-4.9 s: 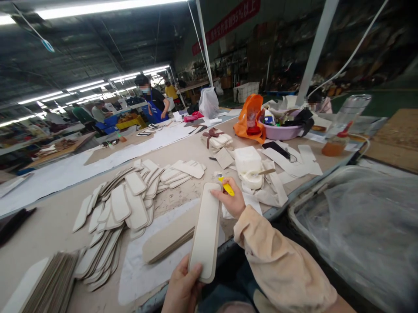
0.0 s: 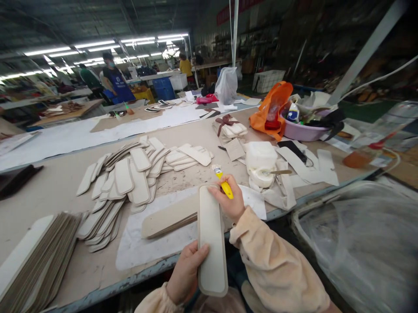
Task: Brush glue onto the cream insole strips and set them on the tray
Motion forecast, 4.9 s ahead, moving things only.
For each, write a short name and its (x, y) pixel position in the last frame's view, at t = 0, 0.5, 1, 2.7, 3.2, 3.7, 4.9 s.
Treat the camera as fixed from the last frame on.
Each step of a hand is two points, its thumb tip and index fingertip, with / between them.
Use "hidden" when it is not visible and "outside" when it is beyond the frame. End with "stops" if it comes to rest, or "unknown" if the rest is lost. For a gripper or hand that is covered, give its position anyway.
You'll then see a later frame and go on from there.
yellow-handled glue brush: (225, 185) (226, 186) (224, 191) hidden hidden (205, 206) (171, 212)
cream insole strip: (212, 239) (211, 238) (206, 228) outside hidden hidden hidden
left hand: (210, 245)/(217, 245) (210, 244)/(216, 245) (199, 235)/(212, 230) unknown

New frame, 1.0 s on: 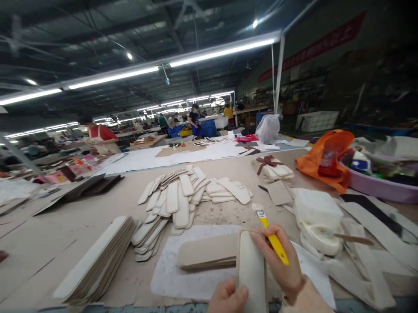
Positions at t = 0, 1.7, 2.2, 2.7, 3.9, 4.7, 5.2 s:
yellow-handled glue brush: (273, 240) hidden hidden (250, 252) (211, 245) (247, 238) (202, 252)
cream insole strip: (251, 280) outside hidden hidden hidden hidden hidden
left hand: (244, 285)/(257, 286) outside unknown

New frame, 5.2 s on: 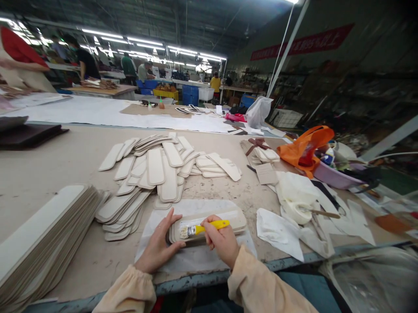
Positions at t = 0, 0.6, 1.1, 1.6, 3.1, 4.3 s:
yellow-handled glue brush: (204, 228) (257, 220) (230, 236) (212, 234) (296, 192) (309, 194)
right hand: (205, 222)/(204, 228) (255, 214)/(253, 220) (229, 238)/(227, 238) (213, 230)/(209, 236) (295, 188)/(283, 187) (308, 192)/(298, 189)

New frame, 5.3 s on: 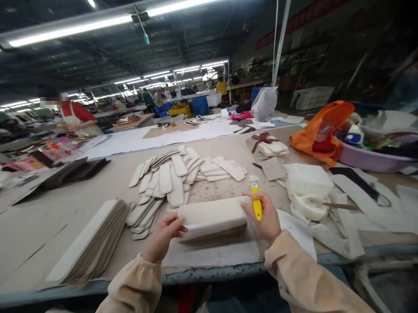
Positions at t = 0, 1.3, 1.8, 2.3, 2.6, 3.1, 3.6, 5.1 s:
yellow-handled glue brush: (257, 202) (234, 209) (220, 225) (246, 212) (248, 209) (260, 204) (272, 205) (275, 201)
cream insole strip: (213, 216) (207, 223) (208, 223) (208, 222) (209, 221) (226, 228) (245, 240) (253, 255)
left hand: (186, 218)/(187, 220) (184, 231)/(178, 229) (186, 230)/(180, 222) (186, 230)/(181, 222) (186, 228)/(183, 217) (224, 228)/(224, 227) (244, 238)/(242, 236) (249, 293)/(256, 291)
right hand: (244, 204)/(254, 200) (230, 216)/(228, 215) (212, 238)/(216, 232) (240, 218)/(242, 212) (240, 215)/(244, 212) (244, 209)/(255, 206) (256, 206)/(266, 205) (260, 203)/(269, 202)

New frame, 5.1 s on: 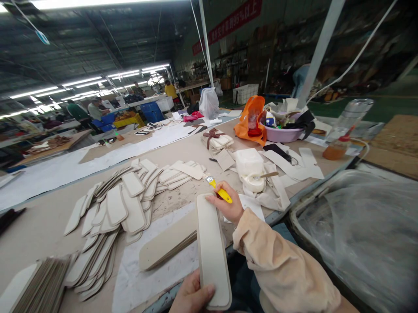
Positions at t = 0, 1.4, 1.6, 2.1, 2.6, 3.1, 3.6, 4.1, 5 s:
yellow-handled glue brush: (220, 191) (220, 194) (220, 195) (220, 196) (215, 199) (209, 206) (211, 197) (208, 195) (168, 231)
cream insole strip: (212, 249) (214, 254) (215, 255) (213, 257) (210, 262) (201, 255) (114, 215) (111, 205) (106, 208)
left hand: (215, 286)/(224, 279) (220, 285)/(227, 271) (219, 286)/(226, 272) (215, 285)/(223, 269) (207, 262)/(217, 259) (190, 280)/(201, 264) (111, 213)/(115, 213) (105, 196)/(104, 199) (151, 265)/(138, 240)
right hand: (208, 197)/(217, 193) (208, 201)/(217, 196) (207, 202)/(216, 197) (207, 202)/(215, 197) (203, 206)/(212, 201) (198, 214)/(208, 207) (202, 201)/(210, 199) (200, 198)/(207, 197) (164, 227)/(168, 232)

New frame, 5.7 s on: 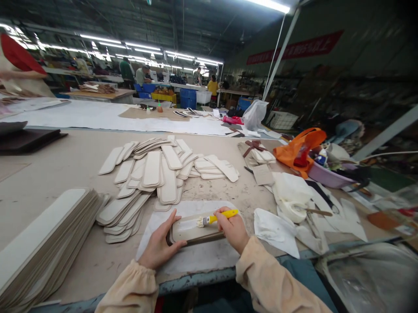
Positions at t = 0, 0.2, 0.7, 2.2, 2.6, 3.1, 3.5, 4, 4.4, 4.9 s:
yellow-handled glue brush: (217, 217) (234, 215) (243, 216) (194, 247) (197, 229) (205, 220) (240, 215) (225, 248) (227, 236) (228, 250)
right hand: (217, 213)/(216, 219) (233, 210)/(232, 216) (239, 211)/(237, 217) (193, 246)/(192, 248) (199, 223)/(199, 230) (207, 215)/(206, 220) (240, 211)/(238, 217) (225, 244)/(221, 245) (225, 237)/(223, 238) (226, 248)/(223, 249)

